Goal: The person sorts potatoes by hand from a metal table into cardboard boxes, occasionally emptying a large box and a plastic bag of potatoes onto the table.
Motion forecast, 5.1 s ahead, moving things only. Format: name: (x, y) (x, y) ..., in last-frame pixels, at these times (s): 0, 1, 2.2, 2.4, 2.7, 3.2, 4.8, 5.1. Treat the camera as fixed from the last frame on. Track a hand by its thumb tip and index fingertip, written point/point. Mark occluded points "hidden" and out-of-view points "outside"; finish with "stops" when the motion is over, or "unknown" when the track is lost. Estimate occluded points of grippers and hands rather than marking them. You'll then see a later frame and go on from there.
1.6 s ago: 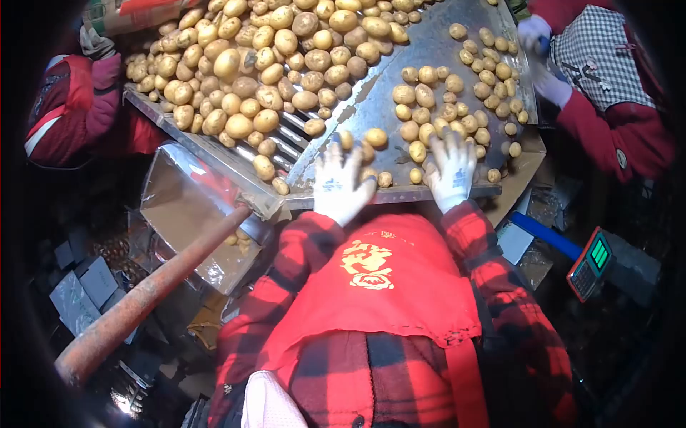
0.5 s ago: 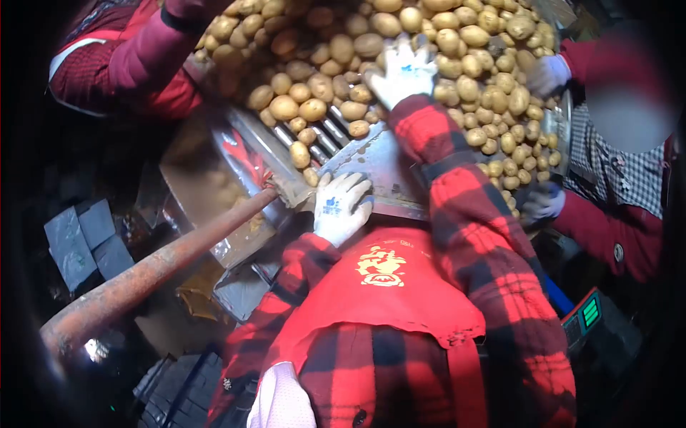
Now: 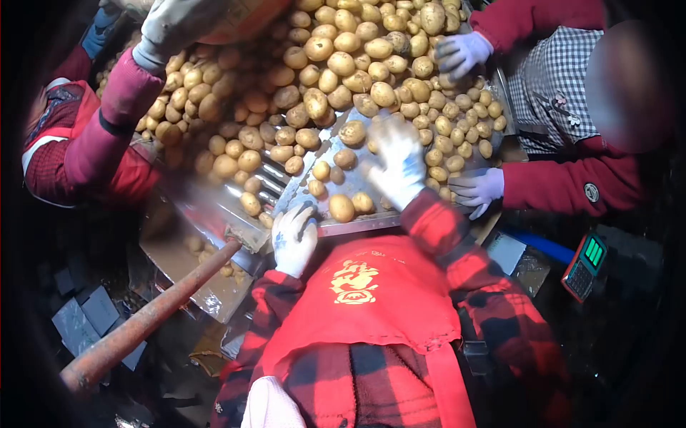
large printed cardboard box: (236, 19) outside outside (102, 20) (102, 20) hidden hidden hidden
yellow potato: hidden (298, 120) (148, 37) (143, 37) (167, 44) hidden (301, 155) (332, 164)
yellow potato: hidden hidden hidden hidden hidden hidden (348, 102) (355, 132)
left hand: (311, 224)/(310, 209) (287, 105)/(299, 100) (129, 39)/(141, 22) (126, 31)/(133, 23) (157, 36)/(150, 33) outside (298, 125)/(321, 119) (330, 125)/(360, 120)
right hand: (365, 160)/(370, 127) (426, 14)/(417, 11) outside (171, 12)/outside (182, 1)/outside outside (340, 103)/(345, 84) (443, 58)/(434, 30)

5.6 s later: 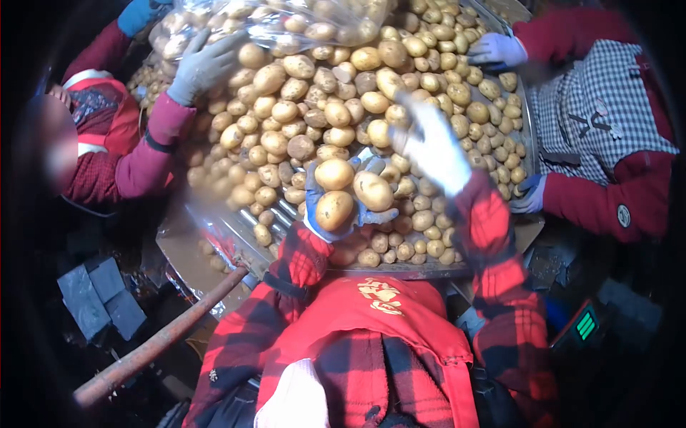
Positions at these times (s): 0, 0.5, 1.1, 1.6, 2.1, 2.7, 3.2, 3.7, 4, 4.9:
yellow potato: (334, 210) (300, 245) (276, 255) (236, 357) (190, 352) hidden hidden hidden hidden hidden
yellow potato: (334, 174) (293, 211) (264, 222) (228, 338) (175, 342) hidden hidden hidden hidden hidden
oblong yellow potato: (373, 190) (330, 220) (301, 226) (249, 353) (191, 341) hidden hidden hidden hidden hidden
pair of yellow potatoes: hidden hidden (294, 113) (317, 313) (185, 352) hidden hidden hidden hidden hidden
yellow potato: hidden hidden hidden hidden hidden hidden hidden (326, 235) (313, 244) (280, 232)
yellow potato: hidden hidden hidden hidden hidden hidden hidden hidden (329, 218) (279, 192)
left hand: (320, 159)/(359, 152) (279, 217)/(301, 196) (257, 221)/(279, 201) (237, 344)/(241, 320) (186, 345)/(175, 337) (228, 330)/(237, 316) (292, 273)/(311, 265) (311, 205)/(336, 198) (306, 217)/(330, 194) (260, 191)/(288, 171)
right hand: (387, 135)/(397, 92) (331, 91)/(331, 80) (293, 116)/(284, 109) (316, 317)/(303, 287) (187, 356)/(174, 346) (312, 252)/(328, 225) (370, 167)/(371, 139) (373, 128)/(374, 101) (317, 148)/(300, 113) (367, 88)/(361, 67)

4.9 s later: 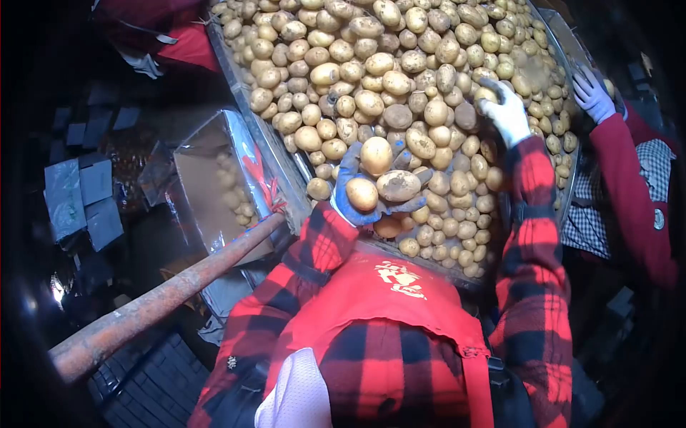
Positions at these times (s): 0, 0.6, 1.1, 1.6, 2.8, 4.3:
yellow potato: (361, 195) (228, 274) hidden hidden hidden hidden
yellow potato: (376, 155) (230, 247) hidden hidden hidden hidden
oblong yellow potato: (399, 185) (249, 264) hidden hidden hidden hidden
yellow potato: (486, 98) (344, 281) (279, 275) (182, 255) hidden hidden
yellow potato: hidden hidden hidden hidden (335, 272) (321, 273)
left hand: (355, 145)/(395, 140) (227, 250)/(248, 230) (228, 258)/(238, 244) (176, 247)/(182, 243) (334, 246)/(356, 248) (331, 247)/(358, 238)
right hand: (482, 102)/(481, 81) (341, 258)/(327, 255) (275, 266)/(271, 255) (326, 276)/(328, 261) (366, 260)/(365, 229) (426, 213)/(414, 206)

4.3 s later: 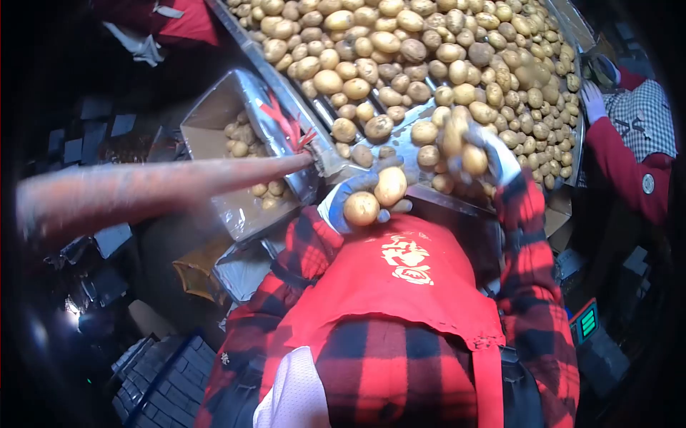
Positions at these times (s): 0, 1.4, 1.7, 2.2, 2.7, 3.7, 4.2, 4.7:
yellow potato: hidden hidden (375, 172) (385, 149) (479, 133) (462, 93) (458, 116) (416, 140)
yellow potato: hidden hidden hidden hidden hidden (464, 72) (459, 90) (415, 112)
yellow potato: hidden hidden hidden hidden hidden (518, 50) (481, 109) (441, 128)
left hand: (371, 174)/(397, 165) (304, 188)/(323, 180) (373, 152)/(391, 148) (386, 117)/(398, 116) (493, 121)/(494, 96) (454, 52)/(479, 62) (449, 67)/(474, 78) (397, 91)/(433, 96)
right hand: (464, 129)/(449, 129) (415, 129)/(414, 117) (438, 137)/(443, 106) (504, 70)/(521, 64) (538, 68)/(538, 57) (510, 50)/(522, 39) (501, 25)/(508, 24) (518, 65)/(515, 49)

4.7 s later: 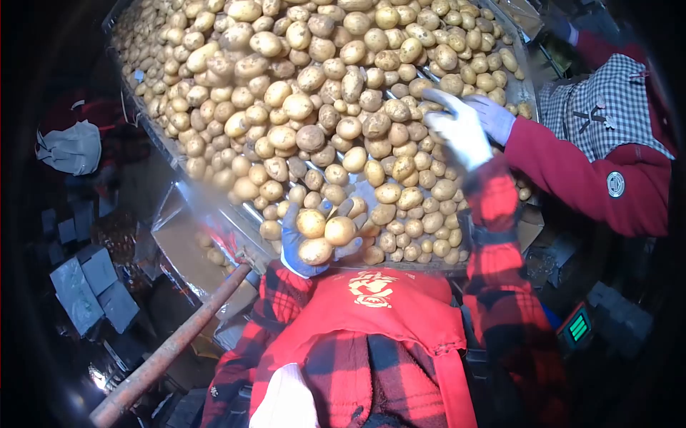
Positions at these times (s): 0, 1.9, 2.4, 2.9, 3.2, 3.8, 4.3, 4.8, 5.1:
yellow potato: hidden (228, 311) (183, 320) hidden hidden hidden hidden hidden hidden
left hand: (291, 206)/(327, 198) (226, 321)/(214, 298) (169, 323)/(176, 309) (228, 267)/(223, 251) (222, 210)/(222, 206) (205, 240)/(205, 226) (171, 281)/(163, 276) (253, 297)/(259, 283) (295, 290)/(302, 273)
right hand: (425, 118)/(423, 94) (222, 299)/(220, 302) (278, 312)/(274, 296) (321, 286)/(316, 263) (327, 290)/(316, 266) (328, 279)/(315, 256) (315, 275)/(305, 247) (328, 221)/(338, 189) (359, 206)/(356, 178)

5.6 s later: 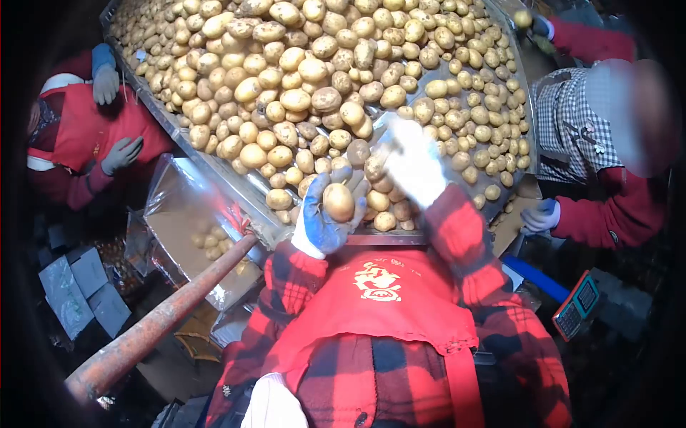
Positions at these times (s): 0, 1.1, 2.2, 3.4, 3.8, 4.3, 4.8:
yellow potato: (339, 201) (304, 272) hidden hidden hidden hidden hidden
oblong yellow potato: (377, 164) (322, 244) hidden hidden hidden hidden hidden
yellow potato: hidden hidden hidden (333, 231) (302, 233) (298, 221) (303, 280)
yellow potato: hidden hidden hidden hidden (305, 204) (286, 195) (305, 251)
yellow potato: hidden hidden hidden hidden hidden (316, 197) (328, 269)
left hand: (320, 175)/(346, 168) (296, 238)/(326, 226) (159, 287)/(162, 273) (312, 213)/(340, 208) (295, 209)/(312, 189) (267, 195)/(296, 173) (292, 238)/(327, 233)
right hand: (386, 145)/(393, 115) (393, 213)/(370, 189) (290, 269)/(285, 246) (351, 203)/(339, 169) (307, 177)/(291, 144) (321, 180)/(309, 147) (371, 186)/(369, 173)

